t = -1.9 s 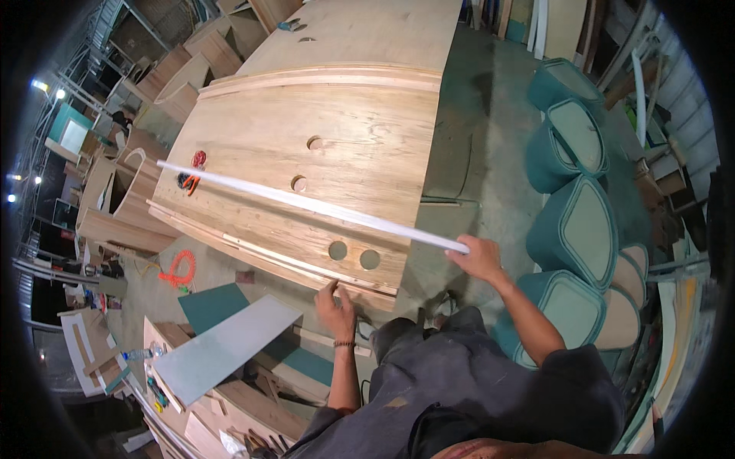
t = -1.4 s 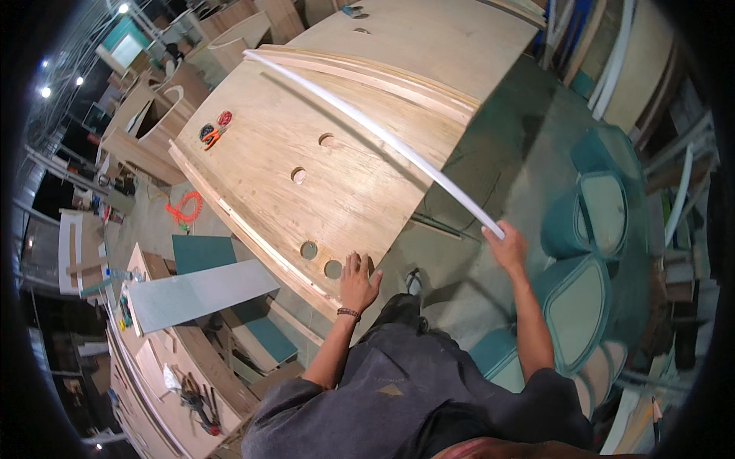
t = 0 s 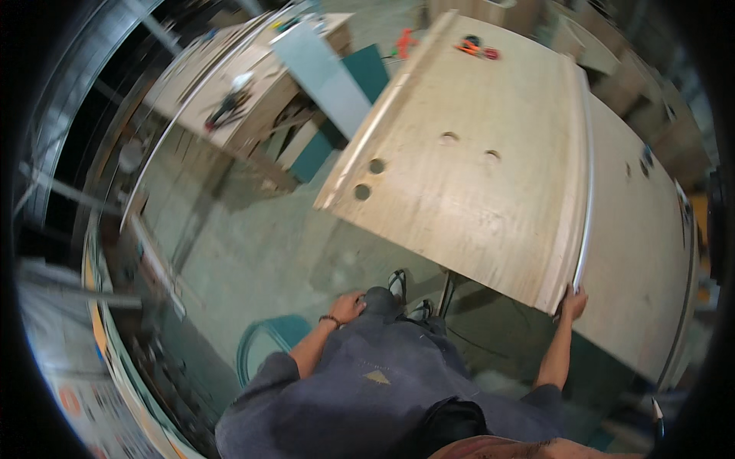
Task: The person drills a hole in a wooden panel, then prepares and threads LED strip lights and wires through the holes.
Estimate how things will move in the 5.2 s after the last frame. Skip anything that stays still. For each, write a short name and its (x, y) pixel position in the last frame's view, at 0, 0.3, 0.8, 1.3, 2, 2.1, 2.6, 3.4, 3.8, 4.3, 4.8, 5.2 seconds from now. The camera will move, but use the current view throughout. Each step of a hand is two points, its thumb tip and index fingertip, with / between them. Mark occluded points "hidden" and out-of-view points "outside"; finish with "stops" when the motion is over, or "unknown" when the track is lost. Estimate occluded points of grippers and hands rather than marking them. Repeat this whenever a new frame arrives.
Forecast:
long white LED strip: (590, 184) (587, 170) (603, 155) stops
long white LED strip: hidden hidden hidden (239, 49) (239, 49) (239, 49) (239, 49) (239, 45) (225, 51) (229, 55) (248, 37) (317, 26)
left hand: (364, 305)/(364, 295) (355, 310)/(353, 304) (324, 297)/(319, 293) (267, 260)/(272, 258) (216, 145)/(216, 143) (209, 127)/(209, 125) (219, 90)/(219, 90) (224, 89)/(223, 90) (221, 90)/(223, 93) (227, 96)/(229, 101) (241, 99)/(246, 106) (258, 107)/(262, 111)
right hand: (570, 283)/(579, 284) (573, 280)/(582, 277) (482, 220)/(491, 212) (345, 181)/(350, 173) (289, 142)/(293, 137) (289, 146)/(293, 142) (306, 187)/(313, 190) (278, 171)/(286, 177) (253, 93)/(260, 93) (232, 76)/(231, 83) (245, 62)/(248, 72) (293, 80)/(294, 93)

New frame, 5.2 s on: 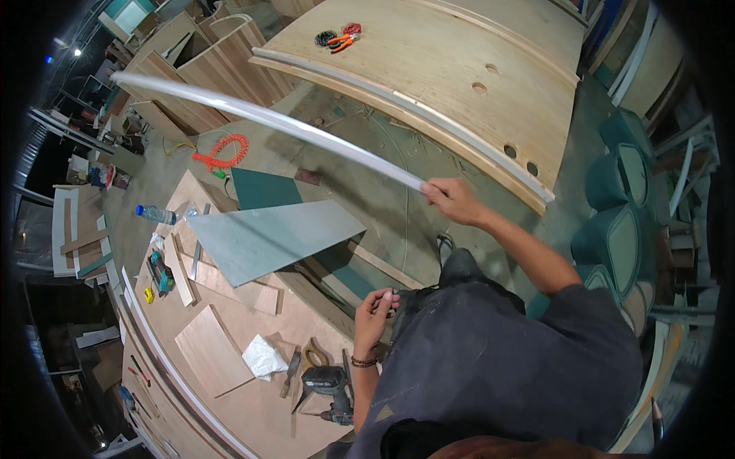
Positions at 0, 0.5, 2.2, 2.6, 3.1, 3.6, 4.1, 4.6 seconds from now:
long white LED strip: (293, 126) (428, 72) (394, 37) stops
black and white wire coil: (326, 39) (326, 39) (327, 40) (324, 17) outside (393, 9) (401, 17) (406, 16)
left hand: (388, 294)/(392, 290) (470, 195)/(466, 199) (325, 53)/(327, 48) (321, 20)/(325, 25) (382, 17)/(381, 12) (395, 25)/(397, 21) (392, 25)/(402, 27) (402, 33)/(404, 29)
right hand: (422, 186)/(428, 201) (478, 126)/(479, 144) (401, 91)/(403, 92) (398, 72)/(399, 75) (387, 11)/(387, 7) (401, 15)/(401, 17) (412, 16)/(409, 18) (404, 20)/(409, 24)

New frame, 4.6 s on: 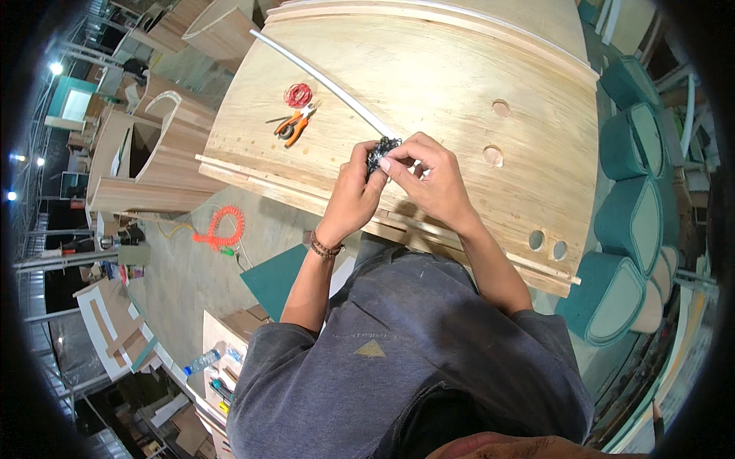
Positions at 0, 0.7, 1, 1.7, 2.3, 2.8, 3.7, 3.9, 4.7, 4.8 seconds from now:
black and white wire coil: (384, 156) (383, 160) (378, 141) (390, 145) (371, 146) (382, 164) (387, 188) (387, 187) (363, 139) (366, 135)
left hand: (383, 168)/(380, 148) (361, 168)/(359, 134) (349, 152)/(339, 108) (367, 146)/(359, 103) (353, 131)/(355, 111) (351, 144)/(362, 133) (357, 164)/(378, 134) (363, 164)/(381, 140) (359, 131)/(365, 121) (364, 126)/(375, 115)
right hand: (382, 168)/(390, 161) (386, 133)/(373, 141) (409, 124)/(379, 166) (376, 127)/(373, 135) (464, 167)/(452, 184) (415, 134)/(411, 136) (386, 136)/(377, 145) (406, 128)/(400, 143) (495, 210)/(502, 223) (524, 222)/(527, 236)

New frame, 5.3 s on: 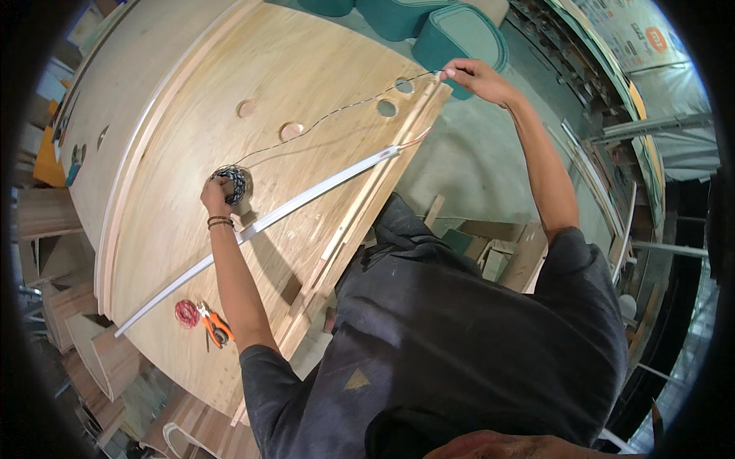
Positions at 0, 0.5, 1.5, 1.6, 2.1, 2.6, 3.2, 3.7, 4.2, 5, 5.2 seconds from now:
black and white wire coil: (231, 184) (220, 192) (255, 135) (273, 113) (274, 112) (273, 114) (284, 109) stops
red wire coil: (187, 313) (187, 313) (187, 313) (187, 313) (187, 313) (187, 313) (187, 313) (187, 313) (187, 313) (157, 299) (161, 283)
left hand: (225, 178)/(225, 174) (217, 191)/(207, 184) (275, 125)/(258, 124) (317, 115)/(308, 113) (470, 104)/(470, 105) (441, 93)/(445, 96) (450, 122)/(453, 125) (459, 150)/(453, 152) (221, 299)/(225, 295) (171, 296)/(153, 303) (183, 281)/(147, 292)
right hand: (448, 75)/(447, 84) (404, 76)/(400, 75) (421, 78)/(415, 79) (420, 78)/(414, 79) (421, 79)/(416, 81) (428, 85)/(426, 86) (450, 106)/(444, 102) (446, 117)/(442, 116) (426, 113)/(425, 109) (258, 193)/(249, 186) (191, 276)/(179, 270)

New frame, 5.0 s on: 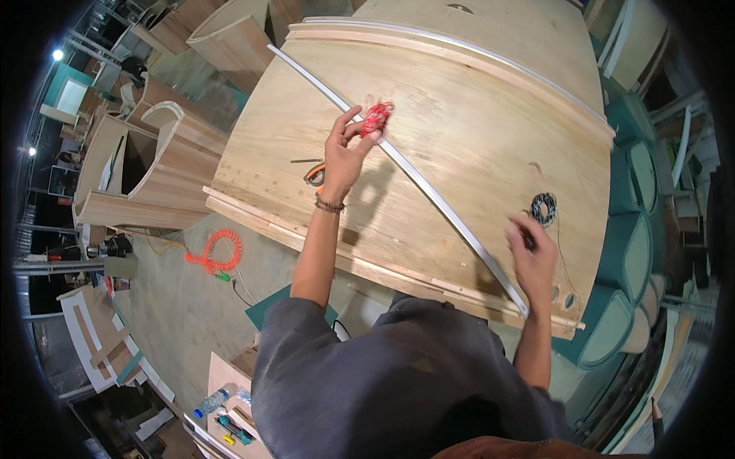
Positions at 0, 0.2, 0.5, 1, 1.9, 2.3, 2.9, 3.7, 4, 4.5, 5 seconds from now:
red wire coil: (374, 119) (440, 151) (485, 200) (500, 224) (469, 251) (461, 268) (479, 283) (481, 295) (481, 296) (485, 289) (488, 288)
left hand: (381, 136)/(363, 111) (443, 176)/(423, 130) (481, 231)/(470, 178) (497, 257)/(499, 229) (479, 271)/(471, 260) (464, 278)/(463, 267) (464, 299)/(451, 279) (465, 287)/(474, 259) (473, 291)/(470, 262) (481, 284)/(477, 259) (473, 274)/(473, 250)
right hand: (515, 234)/(516, 223) (470, 199)/(472, 184) (497, 228)/(503, 218) (522, 255)/(533, 253) (496, 261)/(497, 260) (483, 284)/(483, 280) (502, 303)/(505, 295) (520, 275)/(514, 267) (506, 301)/(509, 293) (500, 289)/(500, 280) (519, 278)/(525, 262)

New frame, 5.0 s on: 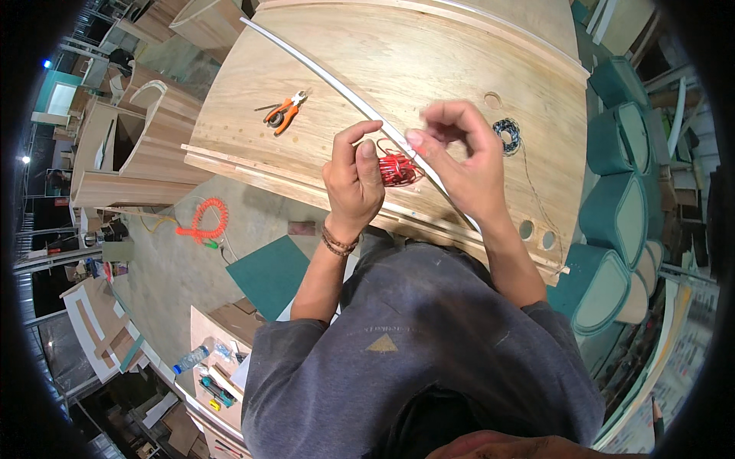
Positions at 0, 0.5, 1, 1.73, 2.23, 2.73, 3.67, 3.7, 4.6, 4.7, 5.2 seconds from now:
red wire coil: (397, 169) (390, 150) (388, 161) (393, 164) (403, 159) (422, 168) (480, 206) (482, 210) (519, 193) (513, 187) (508, 186)
left hand: (366, 143)/(367, 123) (370, 137)/(358, 114) (383, 157)/(390, 144) (406, 193)/(411, 198) (401, 171)/(406, 168) (424, 143)/(433, 137) (490, 188)/(506, 162) (495, 191)/(511, 164) (526, 166)/(511, 164) (537, 173)/(525, 169) (548, 286)/(545, 289)
right hand: (415, 139)/(422, 125) (401, 171)/(407, 164) (404, 171)/(403, 161) (408, 189)/(415, 193) (429, 154)/(425, 171) (498, 156)/(484, 155) (487, 202)/(480, 204) (495, 205)/(486, 207) (567, 242)/(563, 242) (564, 246)/(561, 247) (560, 255)/(558, 254)

